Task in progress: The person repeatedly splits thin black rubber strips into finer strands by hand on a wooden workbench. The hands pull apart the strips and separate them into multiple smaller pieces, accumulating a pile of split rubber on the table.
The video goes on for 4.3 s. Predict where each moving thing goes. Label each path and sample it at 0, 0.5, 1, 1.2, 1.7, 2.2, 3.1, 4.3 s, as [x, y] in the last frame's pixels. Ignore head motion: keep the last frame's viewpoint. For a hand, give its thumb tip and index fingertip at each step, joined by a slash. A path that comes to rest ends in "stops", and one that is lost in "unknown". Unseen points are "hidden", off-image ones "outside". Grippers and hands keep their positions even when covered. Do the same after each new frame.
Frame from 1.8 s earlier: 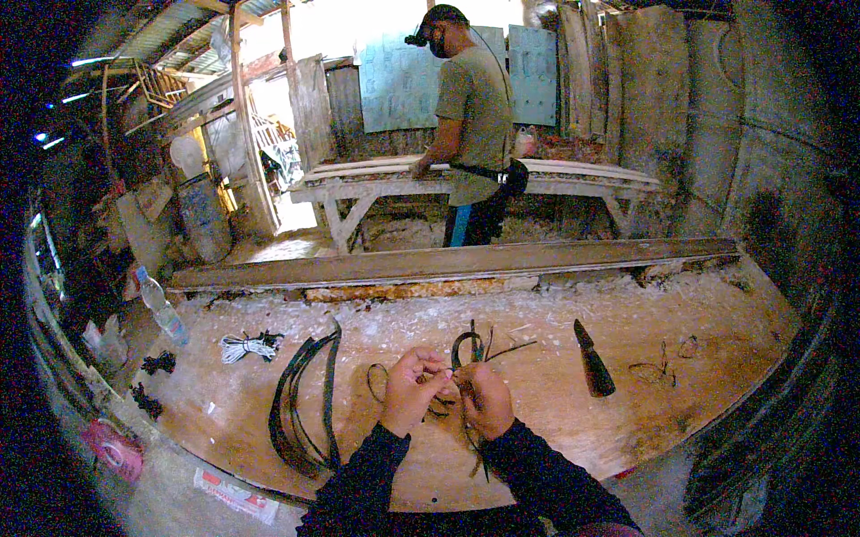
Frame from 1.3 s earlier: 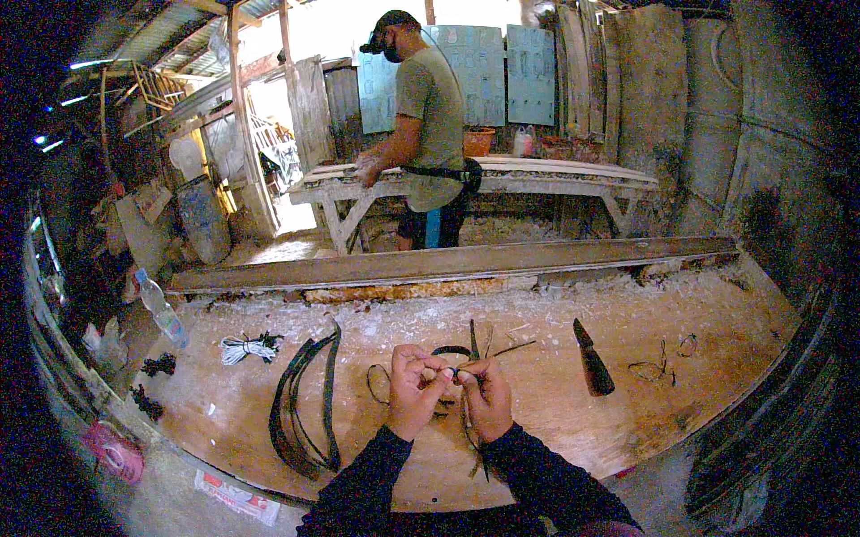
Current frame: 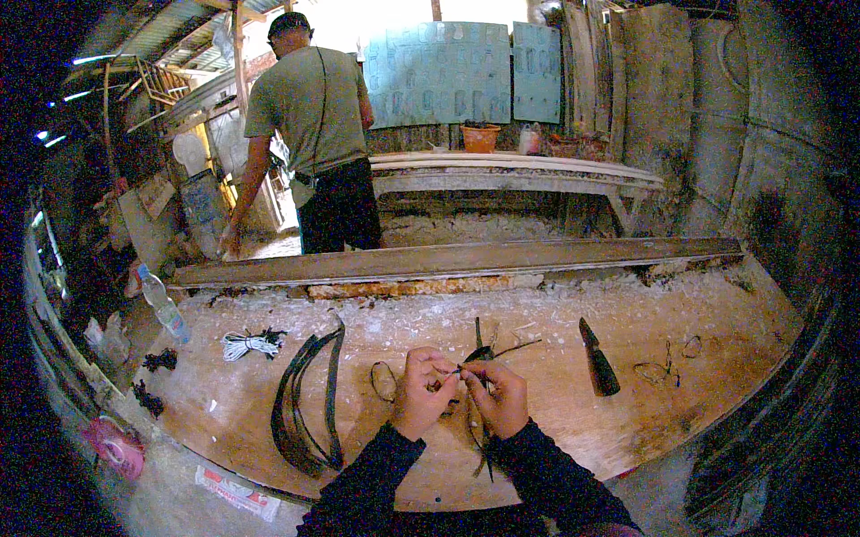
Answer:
thin black rubber strip: [474, 356] [464, 381] [466, 372] [468, 372] [473, 377] [459, 380] [454, 381] [465, 380]
left hand: [456, 377]/[438, 356] [460, 377]/[439, 348] [452, 371]/[429, 342] [453, 374]/[440, 356] [454, 376]/[449, 370] stops

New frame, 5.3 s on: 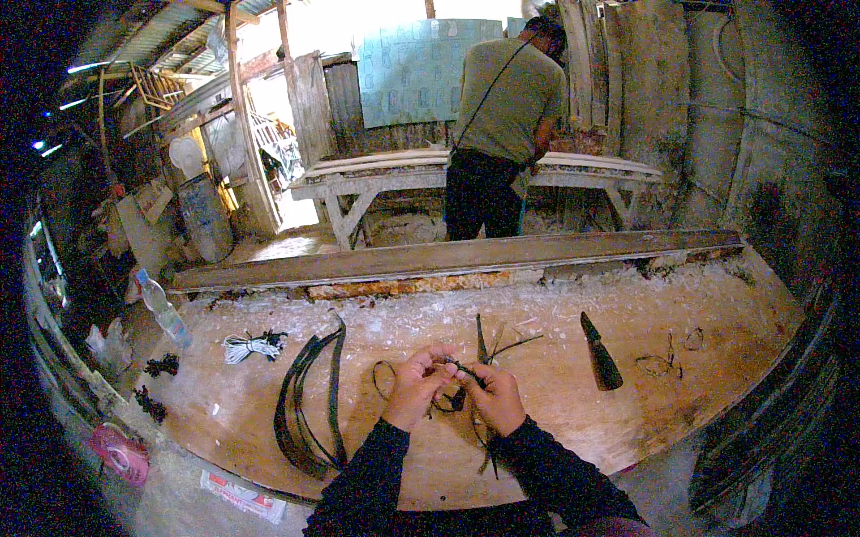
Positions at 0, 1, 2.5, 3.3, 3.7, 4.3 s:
thin black rubber strip: [466, 372] [449, 393] [458, 357] [476, 372] [433, 365] [453, 359]
left hand: [453, 366]/[453, 356] [438, 378]/[436, 379] [435, 365]/[429, 370] [471, 394]/[455, 387] [401, 350]/[392, 346] [438, 372]/[430, 368]
right hand: [460, 376]/[457, 372] [447, 397]/[449, 402] [485, 373]/[480, 354] [501, 349]/[500, 340] [463, 386]/[462, 385] [474, 379]/[483, 375]

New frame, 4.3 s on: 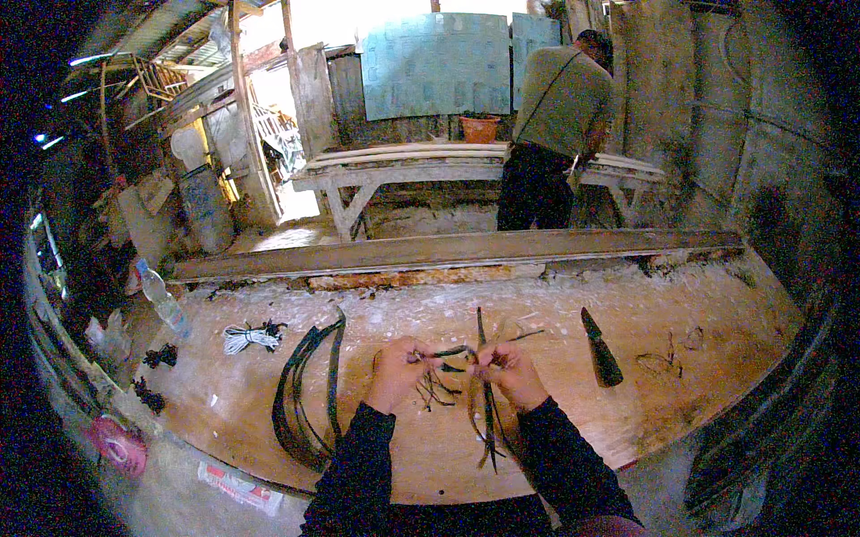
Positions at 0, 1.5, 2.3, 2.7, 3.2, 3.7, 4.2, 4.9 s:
thin black rubber strip: [454, 352] [495, 364] [417, 376] [465, 351] [472, 356] [429, 376] [491, 369] [409, 378]
left hand: [438, 365]/[431, 361] [480, 408]/[477, 401] [402, 339]/[396, 337] [451, 379]/[446, 372] [451, 367]/[438, 370] [414, 347]/[411, 346] [491, 406]/[481, 403] [400, 337]/[388, 342]
right hand: [475, 372]/[484, 368] [503, 347]/[504, 336] [434, 413]/[426, 400] [477, 365]/[491, 364] [496, 345]/[497, 337] [457, 408]/[450, 397] [503, 349]/[501, 341] [432, 413]/[422, 403]

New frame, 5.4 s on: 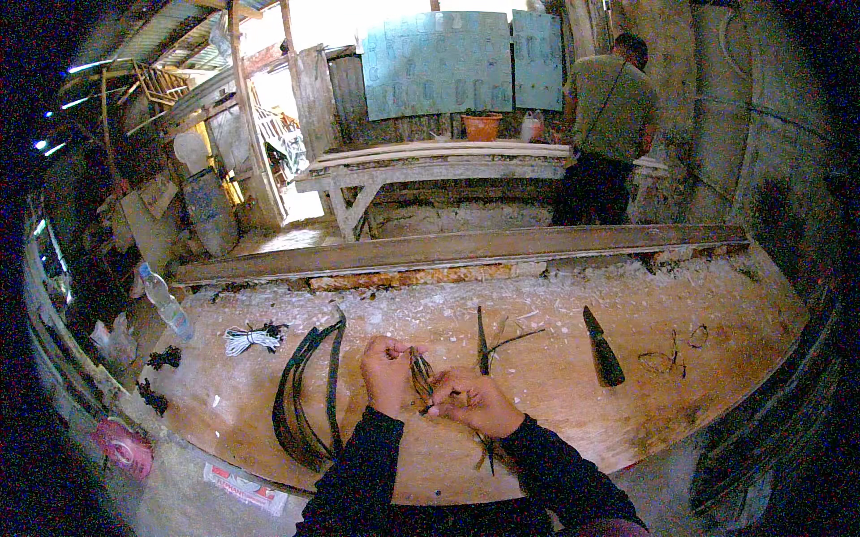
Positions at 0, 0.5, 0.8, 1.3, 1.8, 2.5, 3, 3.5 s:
thin black rubber strip: [422, 379] [426, 379] [425, 379] [464, 363] [488, 361] [415, 368] [418, 378] [410, 382]
left hand: [403, 350]/[402, 352] [415, 353]/[412, 358] [423, 354]/[417, 358] [457, 378]/[452, 374] [482, 396]/[478, 394] [387, 337]/[388, 341] [397, 346]/[390, 345] [387, 353]/[381, 358]
right hand: [433, 414]/[435, 408] [432, 415]/[440, 408] [428, 416]/[436, 410] [479, 361]/[486, 362] [502, 340]/[503, 331] [436, 395]/[443, 397] [435, 403]/[440, 397] [486, 376]/[499, 365]

